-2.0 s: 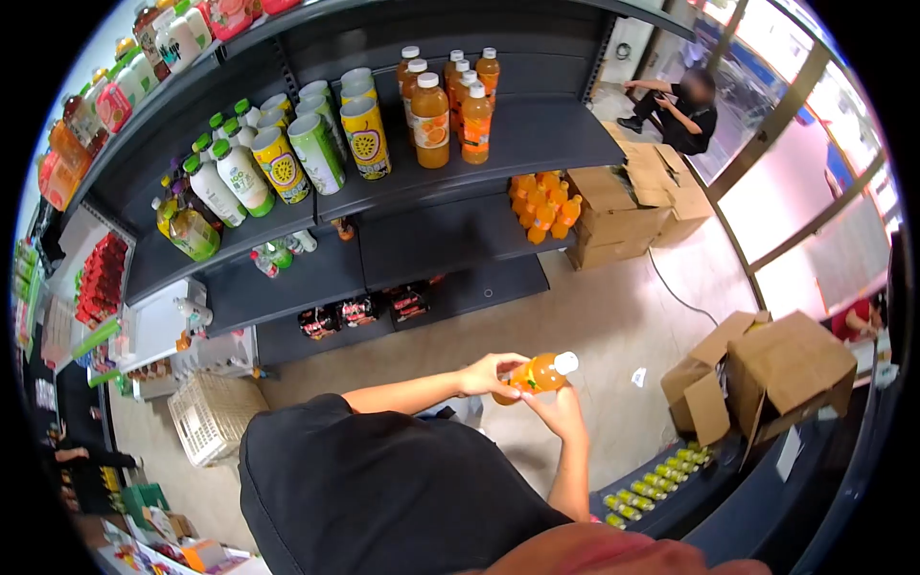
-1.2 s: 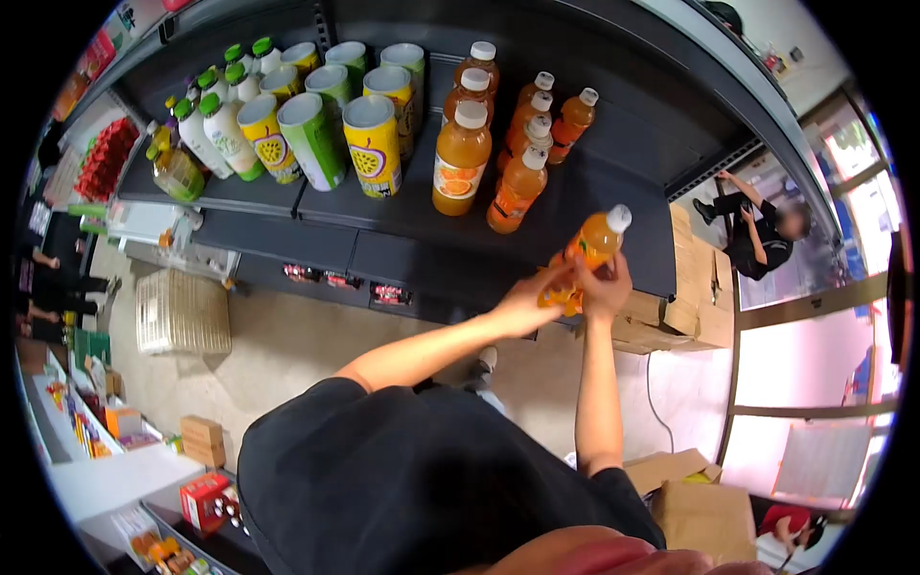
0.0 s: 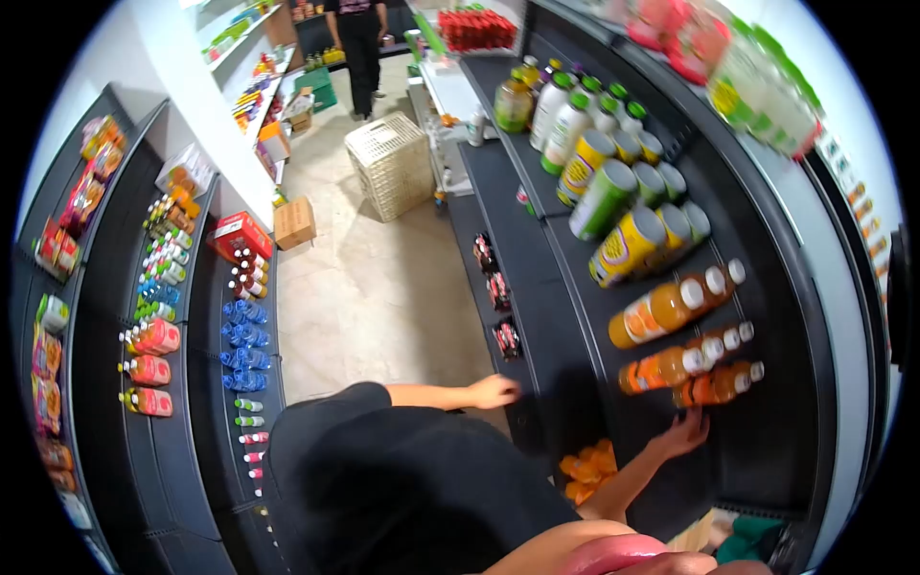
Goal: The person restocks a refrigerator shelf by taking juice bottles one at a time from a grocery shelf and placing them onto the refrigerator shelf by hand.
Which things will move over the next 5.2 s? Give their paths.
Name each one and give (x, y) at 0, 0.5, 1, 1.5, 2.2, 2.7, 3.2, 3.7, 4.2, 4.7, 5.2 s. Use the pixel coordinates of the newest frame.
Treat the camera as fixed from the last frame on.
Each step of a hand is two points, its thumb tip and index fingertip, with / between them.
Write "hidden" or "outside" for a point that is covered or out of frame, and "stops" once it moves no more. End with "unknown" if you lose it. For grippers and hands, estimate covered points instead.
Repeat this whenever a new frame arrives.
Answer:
left hand: (510, 399)/(512, 399) (343, 367)/(341, 369) (335, 358)/(337, 358) (305, 352)/(307, 358) (276, 270)/(277, 272) (241, 215)/(242, 215) (138, 118)/(135, 118) (125, 136)/(119, 140) (125, 128)/(114, 137) stops
right hand: (699, 411)/(703, 412) (503, 310)/(502, 311) (444, 332)/(446, 329) (376, 243)/(376, 245) (352, 221)/(354, 223) (265, 143)/(268, 144) (141, 116)/(139, 115) (125, 147)/(117, 147) (128, 134)/(126, 139) (134, 131)/(132, 134) (130, 133)/(125, 129)

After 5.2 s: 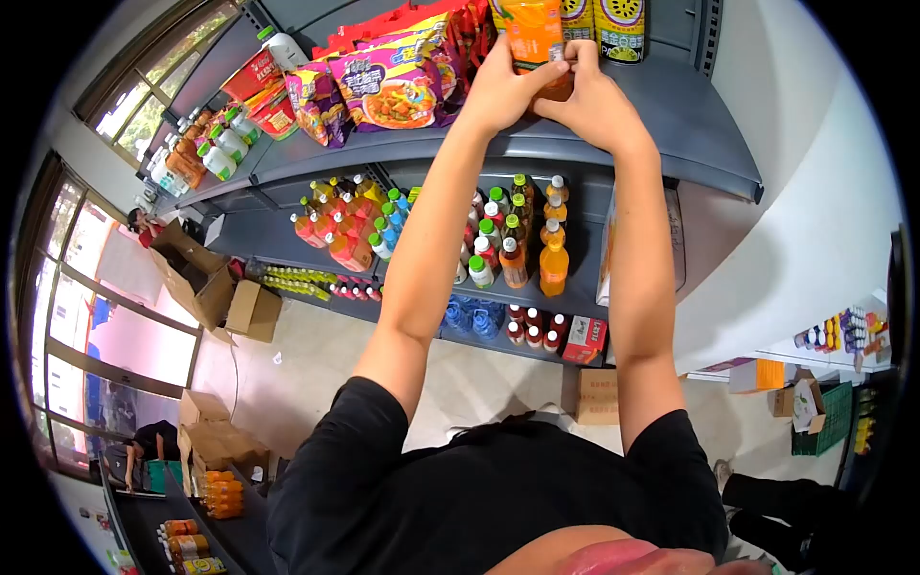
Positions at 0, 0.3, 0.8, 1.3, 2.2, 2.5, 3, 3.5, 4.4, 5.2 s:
orange juice bottle with white cap: (538, 37) (502, 95) (378, 390) (303, 462) (236, 492) (212, 494) (179, 474) (167, 488) (161, 502) (166, 520)
left hand: (564, 70)/(541, 42) (519, 178)/(488, 121) (400, 395)/(391, 370) (316, 459)/(313, 452) (239, 491)/(239, 493) (221, 491)/(216, 500) (191, 479)/(183, 481) (177, 487)/(174, 495) (169, 498)/(164, 509) (173, 512)/(169, 516)
right hand: (539, 93)/(566, 55) (491, 180)/(523, 134) (395, 412)/(393, 396) (339, 470)/(331, 454) (262, 489)/(256, 487) (235, 493)/(230, 490) (201, 476)/(196, 469) (181, 488)/(174, 484) (175, 500)/(171, 504) (174, 515)/(171, 515)

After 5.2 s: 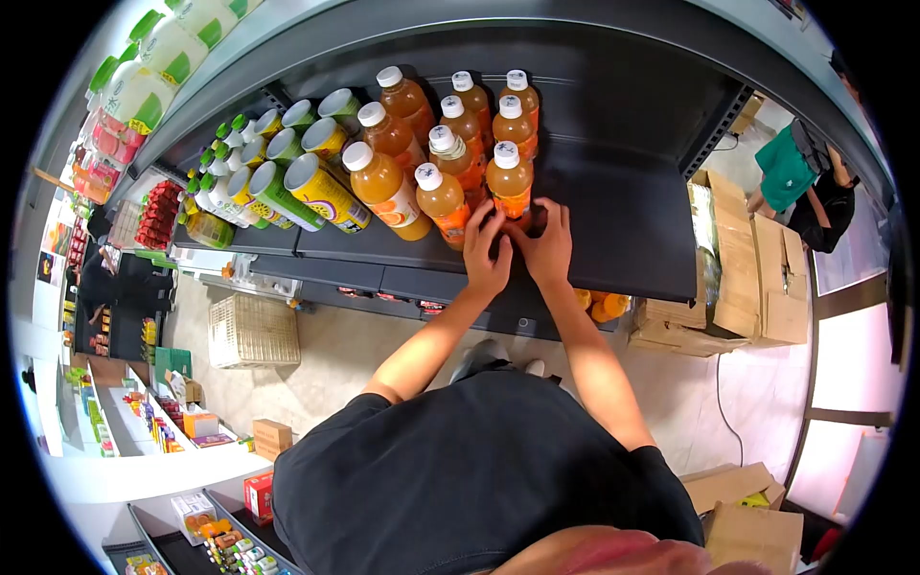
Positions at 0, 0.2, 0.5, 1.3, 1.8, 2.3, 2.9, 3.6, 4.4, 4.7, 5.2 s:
orange juice bottle with white cap: hidden hidden hidden hidden hidden hidden (145, 572) (145, 572) (140, 555) (135, 553) (133, 549)
left hand: (508, 234)/(505, 212) (515, 249)/(524, 239) (514, 239)/(516, 222) (463, 462)/(465, 450) (366, 512)/(361, 507) (299, 508)/(295, 504) (297, 517)/(298, 514) (218, 523)/(217, 524) (142, 532)/(138, 535) (139, 546)/(140, 562) (134, 541)/(137, 549)
right hand: (513, 222)/(537, 204) (509, 223)/(531, 222) (518, 225)/(527, 222) (504, 238)/(514, 231) (478, 392)/(484, 392) (347, 386)/(348, 387) (242, 492)/(243, 492) (153, 556)/(148, 558) (152, 554)/(149, 559) (144, 548)/(144, 551) (142, 545)/(139, 549)

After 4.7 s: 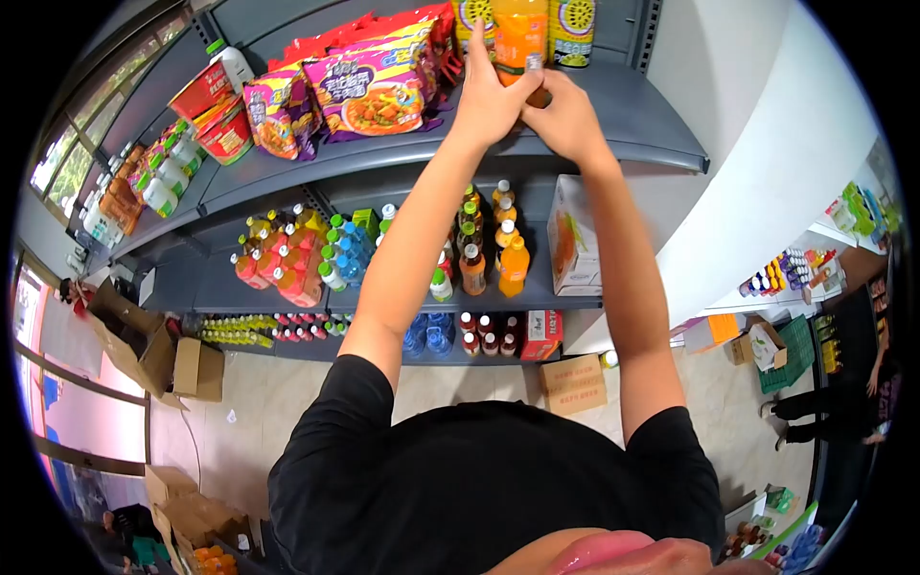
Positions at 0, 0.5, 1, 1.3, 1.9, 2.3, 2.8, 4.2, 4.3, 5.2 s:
orange juice bottle with white cap: (519, 40) (515, 51) (535, 255) (476, 334) (382, 384) (281, 438) (230, 491) (158, 566) (156, 574) outside
left hand: (536, 79)/(485, 29) (540, 84)/(524, 61) (546, 234)/(537, 186) (503, 348)/(491, 313) (414, 392)/(404, 365) (309, 441)/(297, 420) (247, 480)/(247, 479) (175, 561)/(172, 571) (172, 568)/outside outside
right hand: (512, 102)/(521, 83) (511, 108)/(523, 69) (526, 218)/(539, 184) (492, 343)/(489, 304) (410, 397)/(405, 365) (325, 439)/(311, 415) (267, 487)/(257, 471) (178, 561)/(175, 561) (176, 572)/(172, 571) outside

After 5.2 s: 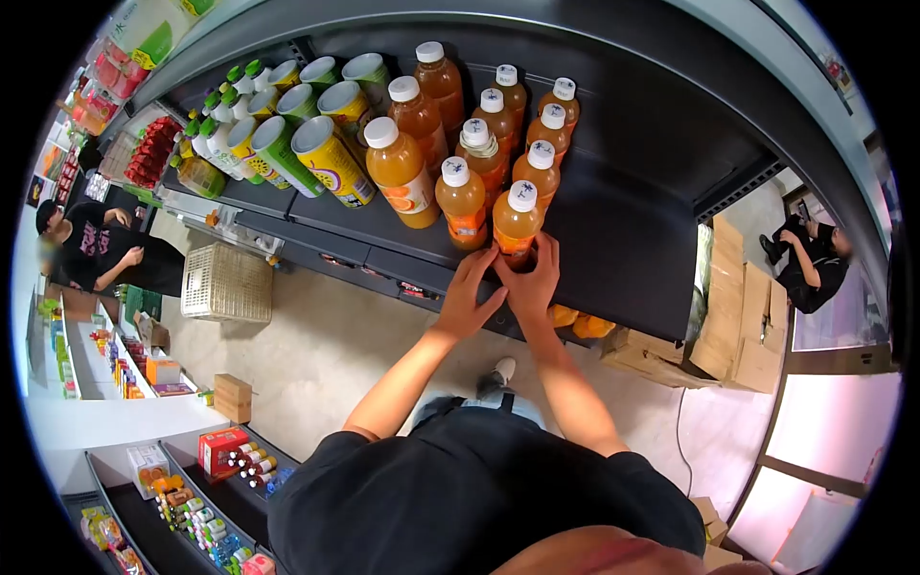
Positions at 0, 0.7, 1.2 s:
left hand: (502, 292)/(495, 249) (380, 454)/(378, 444) (278, 447)/(275, 439)
right hand: (498, 252)/(530, 230) (478, 265)/(516, 242) (345, 360)/(339, 361)

